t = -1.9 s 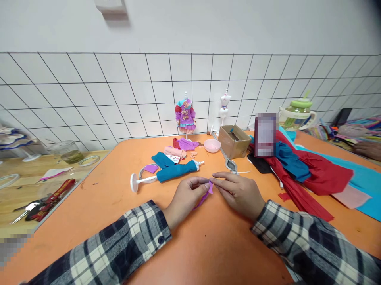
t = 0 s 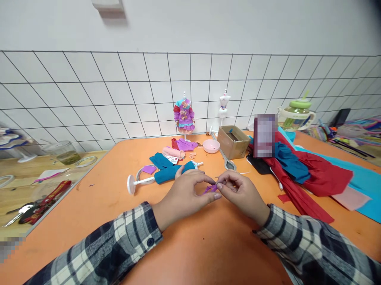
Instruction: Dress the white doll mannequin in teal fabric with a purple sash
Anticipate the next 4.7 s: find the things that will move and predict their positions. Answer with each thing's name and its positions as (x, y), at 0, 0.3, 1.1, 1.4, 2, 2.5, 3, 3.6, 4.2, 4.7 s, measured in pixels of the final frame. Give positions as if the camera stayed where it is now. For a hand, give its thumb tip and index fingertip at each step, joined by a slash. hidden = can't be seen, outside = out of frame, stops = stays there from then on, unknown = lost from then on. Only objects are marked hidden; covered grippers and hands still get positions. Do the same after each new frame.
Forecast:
white mannequin with teal bodice: (176, 171) (176, 171) (176, 171) (176, 170) (176, 149) hidden hidden hidden hidden hidden
purple fabric strip: (211, 188) (215, 187) (226, 242) (220, 232) (204, 216) (193, 156) (198, 161) (194, 158) (200, 158) (216, 174)
teal fabric rectangle: (164, 176) (164, 176) (164, 176) (167, 175) (164, 168) hidden hidden hidden hidden hidden
left hand: (221, 193)/(218, 188) (216, 188)/(215, 192) (188, 163)/(187, 159) (193, 163)/(187, 156) (195, 150)/(192, 142) (187, 133)/(201, 132) (208, 152)/(201, 133) (203, 150)/(200, 143) (204, 164)/(200, 136) (197, 177)/(218, 167)
right hand: (218, 186)/(218, 187) (218, 184)/(218, 184) (218, 209)/(218, 208) (209, 207)/(210, 207) (212, 180)/(213, 177) (203, 128)/(208, 131) (201, 133)/(206, 135) (201, 130)/(203, 131) (204, 135)/(207, 136) (211, 159)/(207, 151)

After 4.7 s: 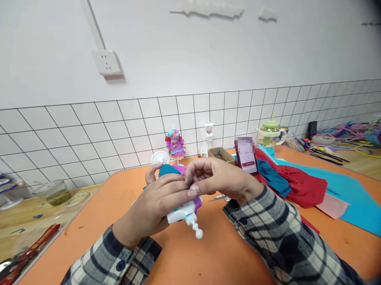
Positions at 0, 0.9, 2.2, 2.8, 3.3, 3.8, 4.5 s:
white mannequin with teal bodice: (177, 194) (173, 193) (180, 198) (180, 195) (172, 177) (166, 171) (167, 171)
purple fabric strip: (197, 203) (177, 189) (185, 192) (184, 188) (180, 175) (174, 185) (175, 187)
teal fabric rectangle: (168, 172) (176, 214) (184, 218) (186, 215) (180, 193) (175, 188) hidden
left hand: (185, 206)/(198, 197) (178, 180)/(181, 166) (181, 183)/(188, 164) (177, 178)/(181, 163) (173, 168)/(170, 156) (172, 168)/(165, 157) (181, 175)/(166, 159)
right hand: (188, 192)/(188, 184) (181, 166)/(177, 154) (181, 179)/(179, 160) (179, 172)/(180, 153) (179, 174)/(182, 173) (169, 181)/(174, 181) (172, 185)/(178, 182)

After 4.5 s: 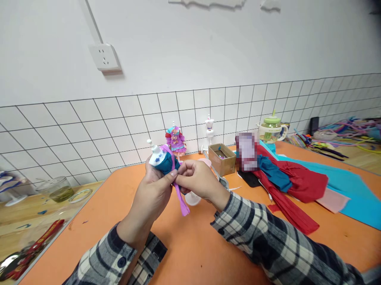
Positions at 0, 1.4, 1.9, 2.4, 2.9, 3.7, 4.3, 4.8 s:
white mannequin with teal bodice: (168, 166) (184, 182) (187, 187) (189, 199) (183, 193) (170, 186) (170, 183) (170, 180)
purple fabric strip: (176, 182) (184, 174) (186, 179) (185, 168) (188, 177) (155, 162) (161, 160) (167, 158)
teal fabric rectangle: hidden (186, 199) (188, 204) (185, 216) (183, 216) (185, 206) (179, 202) (177, 198)
left hand: (181, 170)/(167, 155) (182, 178)/(171, 162) (172, 177)/(176, 177) (174, 189)/(188, 190) (182, 206)/(189, 172) (151, 171)/(166, 164) (161, 168)/(168, 164) (166, 166)/(170, 162)
right hand: (173, 180)/(178, 178) (185, 171)/(183, 150) (192, 174)/(185, 153) (204, 198)/(186, 166) (185, 176)/(183, 151) (182, 157)/(176, 159) (180, 162)/(181, 162) (183, 157)/(179, 161)

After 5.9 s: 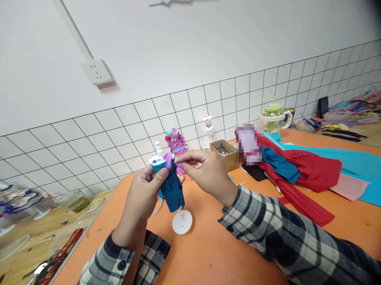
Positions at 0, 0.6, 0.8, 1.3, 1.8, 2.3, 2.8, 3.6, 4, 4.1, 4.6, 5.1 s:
white mannequin with teal bodice: (169, 184) (177, 191) (179, 191) (181, 194) (177, 192) (174, 184) (167, 200) (182, 216) (182, 218) (182, 220) (169, 190) (184, 207)
purple fabric strip: (168, 162) (163, 168) (163, 169) (174, 168) (168, 170) (164, 166) (180, 210) (190, 219) (188, 221) (188, 221) (162, 176) (174, 172)
teal fabric rectangle: (175, 200) (184, 208) (186, 208) (185, 213) (183, 211) (181, 200) (155, 186) (172, 201) (174, 204) (171, 206) (171, 202) (193, 242)
left hand: (168, 169)/(170, 164) (170, 167)/(175, 173) (172, 168)/(177, 172) (182, 174)/(188, 172) (177, 172)/(182, 170) (171, 175)/(169, 160) (167, 217)/(167, 224) (180, 239)/(182, 245) (173, 241)/(182, 248) (171, 240)/(187, 241) (166, 193)/(144, 193) (175, 178)/(164, 179)
right hand: (180, 164)/(175, 163) (178, 174)/(167, 172) (178, 173)/(169, 171) (185, 170)/(180, 168) (183, 169)/(176, 162) (172, 177)/(176, 152) (210, 200)/(200, 194) (203, 237)/(200, 229) (203, 243)/(199, 229) (203, 241)/(200, 232) (209, 200)/(204, 182) (204, 206)/(201, 191)

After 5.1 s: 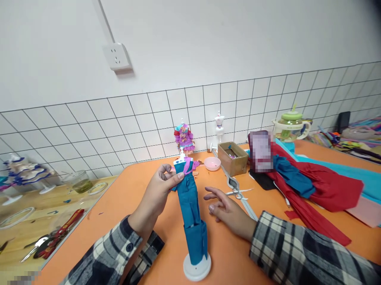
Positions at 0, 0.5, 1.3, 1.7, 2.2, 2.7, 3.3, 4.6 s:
white mannequin with teal bodice: (189, 204) (191, 200) (190, 196) (197, 196) (197, 196) (199, 193) (201, 193) (209, 190)
purple fabric strip: (188, 166) (183, 165) (183, 170) (205, 168) stops
teal fabric rectangle: (196, 241) (201, 227) (205, 220) (206, 215) (207, 217) (210, 218) (212, 217) (208, 220)
left hand: (184, 173)/(171, 172) (182, 171)/(173, 175) (181, 175)/(180, 175) (187, 182)/(182, 176) (207, 209)/(203, 206) (206, 208)/(205, 209) (205, 205)/(204, 208) (192, 212)/(200, 213)
right hand: (208, 206)/(206, 190) (202, 229)/(199, 201) (207, 218)/(201, 207) (212, 220)/(207, 209) (212, 218)/(210, 204) (211, 211)/(209, 209) (214, 207)/(210, 207) (227, 194)/(219, 194)

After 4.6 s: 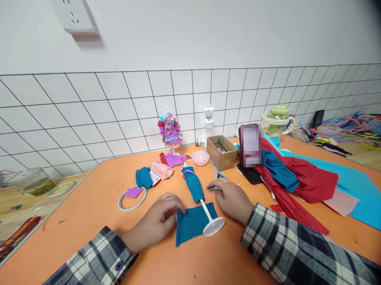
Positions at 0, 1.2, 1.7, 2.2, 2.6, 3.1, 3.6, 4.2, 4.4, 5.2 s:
white mannequin with teal bodice: (196, 189) (202, 181) stops
teal fabric rectangle: (194, 222) (180, 213) (182, 211) (181, 207) (181, 207) (181, 207) (181, 207) (181, 222) (178, 225) (180, 230)
left hand: (176, 216)/(185, 216) (151, 220)/(161, 212) (165, 239)/(174, 220) (168, 243)/(178, 217) (158, 234)/(168, 215) (144, 223)/(156, 212) (159, 230)/(168, 205) (167, 242)/(174, 216) (165, 238)/(174, 219) (166, 245)/(168, 226)
right hand: (215, 193)/(207, 193) (215, 186)/(210, 175) (238, 178)/(236, 178) (235, 188)/(241, 192) (238, 183)/(237, 183) (240, 181)/(237, 179) (234, 194)/(236, 196) (173, 214)/(182, 215) (171, 206)/(180, 208) (176, 211)/(181, 215)

